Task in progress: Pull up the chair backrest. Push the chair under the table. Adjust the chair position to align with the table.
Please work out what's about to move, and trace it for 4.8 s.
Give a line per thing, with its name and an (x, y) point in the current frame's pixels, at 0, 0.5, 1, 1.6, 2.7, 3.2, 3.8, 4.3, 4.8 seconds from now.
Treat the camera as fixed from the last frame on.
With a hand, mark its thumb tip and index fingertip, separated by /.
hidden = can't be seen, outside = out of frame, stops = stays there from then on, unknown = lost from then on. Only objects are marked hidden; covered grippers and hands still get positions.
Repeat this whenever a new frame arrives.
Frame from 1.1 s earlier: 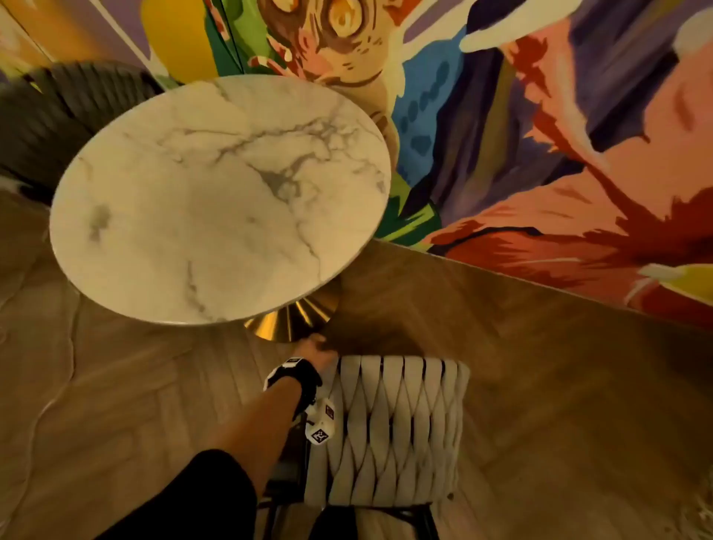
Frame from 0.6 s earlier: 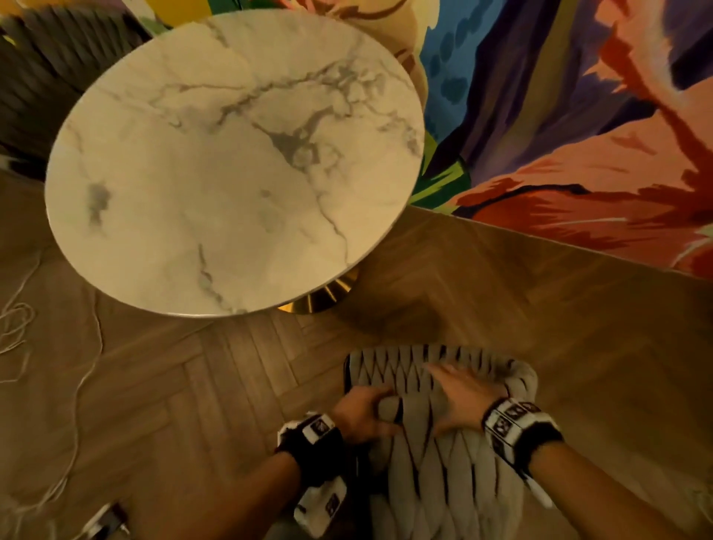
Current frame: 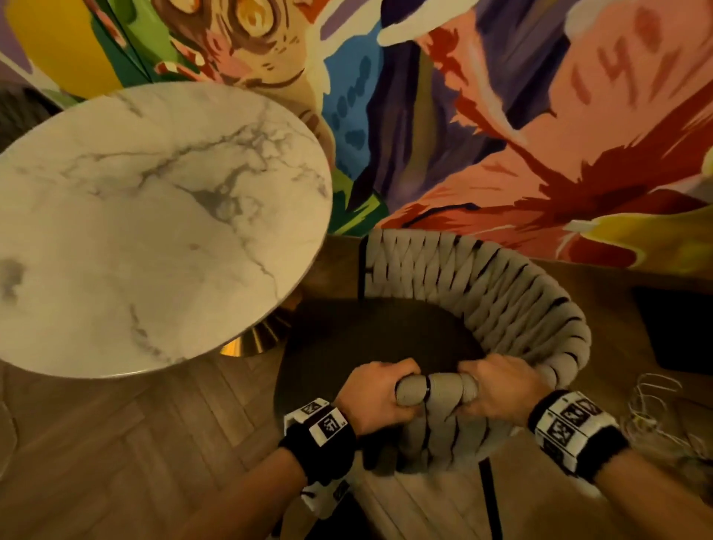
gray woven chair with dark seat: (423, 340) (454, 355) (463, 422) (462, 437) (430, 281) (429, 248) (413, 239) (407, 243) (403, 248)
left hand: (421, 406)/(419, 380) (362, 455)/(369, 434) unknown
right hand: (455, 411)/(457, 387) (448, 470)/(452, 455) outside outside (474, 364)/(474, 371) (543, 243)/(541, 249) (502, 221)/(500, 221) (397, 344)/(391, 320) (379, 354)/(390, 322)

